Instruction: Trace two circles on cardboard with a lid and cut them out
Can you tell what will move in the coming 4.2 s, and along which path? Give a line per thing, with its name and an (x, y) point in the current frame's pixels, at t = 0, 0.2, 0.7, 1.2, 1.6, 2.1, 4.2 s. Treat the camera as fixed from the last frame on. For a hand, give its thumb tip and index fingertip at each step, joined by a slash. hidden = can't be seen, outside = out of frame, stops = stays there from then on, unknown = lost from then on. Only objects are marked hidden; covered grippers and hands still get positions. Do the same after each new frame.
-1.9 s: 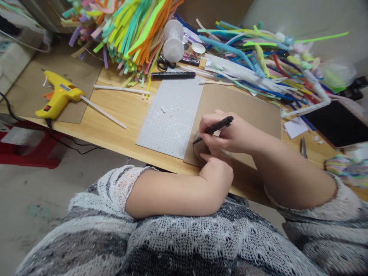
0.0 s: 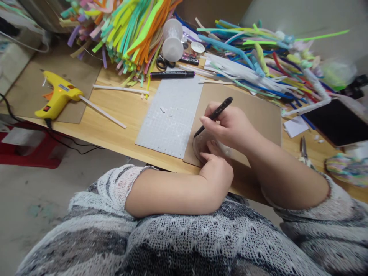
black pen: (214, 117) (213, 117) (212, 129) (261, 126) (262, 153) (271, 167) (343, 170)
clear round plastic lid: (211, 149) (211, 149) (211, 149) (218, 145) (239, 151) (273, 178) (247, 156)
left hand: (223, 176)/(222, 150) (223, 175)/(222, 151) (221, 173)/(222, 154) (221, 180)/(220, 150) (213, 170)/(220, 136) (245, 197)/(257, 159) unknown
right hand: (201, 122)/(208, 126) (200, 123)/(208, 128) (199, 135)/(206, 139) (248, 129)/(241, 123) (232, 172)/(251, 155) (241, 196)/(263, 175) (312, 175)/(325, 170)

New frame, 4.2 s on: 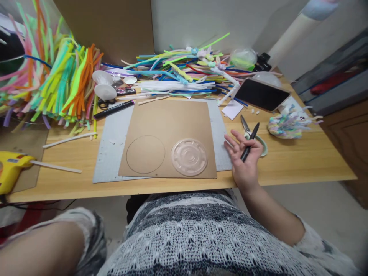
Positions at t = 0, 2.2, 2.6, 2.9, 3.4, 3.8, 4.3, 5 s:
black pen: (250, 142) (230, 148) (225, 150) (240, 146) (227, 75) (232, 75) (167, 122) (151, 131)
white pipe-cleaner tree with pastel decorations: (217, 67) (217, 67) (217, 67) (217, 67) (216, 62) (216, 52) (125, 59) (140, 73)
right hand: (233, 154)/(244, 145) (212, 163)/(224, 147) (209, 167)/(218, 147) (219, 159)/(232, 147) (222, 65)/(230, 76) (231, 67)/(237, 77) (155, 126)/(156, 127) (143, 142)/(147, 141)

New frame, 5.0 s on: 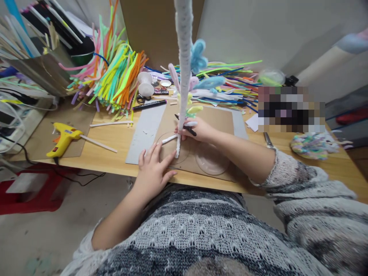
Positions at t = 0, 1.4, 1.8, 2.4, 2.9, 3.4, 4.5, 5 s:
black pen: (186, 126) (188, 125) (188, 125) (188, 126) (188, 125) (188, 125) (262, 92) (277, 89)
white pipe-cleaner tree with pastel decorations: (185, 77) (196, 76) (197, 75) (196, 75) (195, 75) (194, 72) (245, 80) (246, 81)
left hand: (174, 169)/(176, 153) (181, 175)/(179, 154) (180, 180)/(179, 156) unknown
right hand: (177, 134)/(179, 134) (181, 133)/(181, 133) (181, 133)/(179, 132) (182, 134)/(179, 133) (182, 134)/(179, 131) (181, 133)/(181, 133) (256, 100)/(259, 96) (267, 88)/(275, 89)

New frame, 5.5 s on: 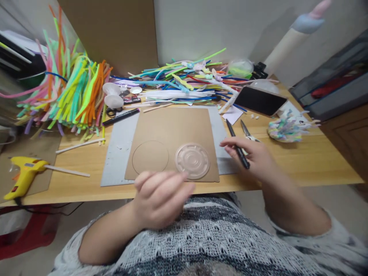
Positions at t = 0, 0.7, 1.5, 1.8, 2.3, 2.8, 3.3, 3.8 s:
black pen: (237, 146) (230, 152) (223, 164) (221, 164) (222, 167) (220, 165) (224, 154) (222, 153)
right hand: (227, 149)/(221, 144) (220, 157)/(218, 151) (218, 166)/(212, 167) (216, 167)/(212, 168) (219, 168)/(213, 170) (217, 167)/(211, 168) (210, 167)/(212, 151) (209, 165)/(212, 152)

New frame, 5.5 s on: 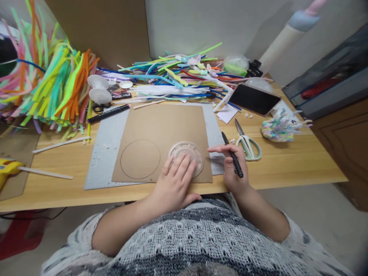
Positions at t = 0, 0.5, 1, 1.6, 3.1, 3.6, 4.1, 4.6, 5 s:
black pen: (232, 154) (231, 154) (199, 133) (172, 139) (172, 153) (173, 142) (171, 153) (172, 151) (190, 129)
right hand: (227, 160)/(222, 150) (226, 159)/(220, 150) (188, 136)/(184, 138) (168, 143)/(170, 143) (167, 158)/(169, 159) (168, 148)/(171, 148) (165, 160)/(169, 161) (166, 156)/(170, 157) (184, 132)/(187, 134)

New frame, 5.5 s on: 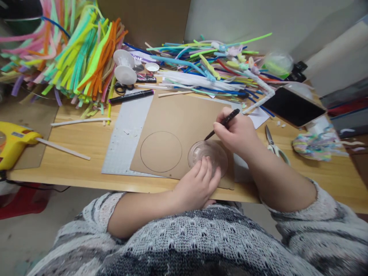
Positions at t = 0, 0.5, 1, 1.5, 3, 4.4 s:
black pen: (223, 124) (224, 120) (216, 122) (219, 125) (218, 124) (262, 163)
left hand: (218, 201)/(218, 168) (218, 200)/(218, 169) (218, 201)/(218, 168) (220, 201)/(217, 167) (223, 201)/(217, 168) (210, 182)/(220, 168)
right hand: (214, 126)/(218, 129) (215, 118)/(222, 123) (209, 118)/(217, 123) (210, 126)/(215, 131) (210, 123)/(213, 127) (252, 160)/(255, 166)

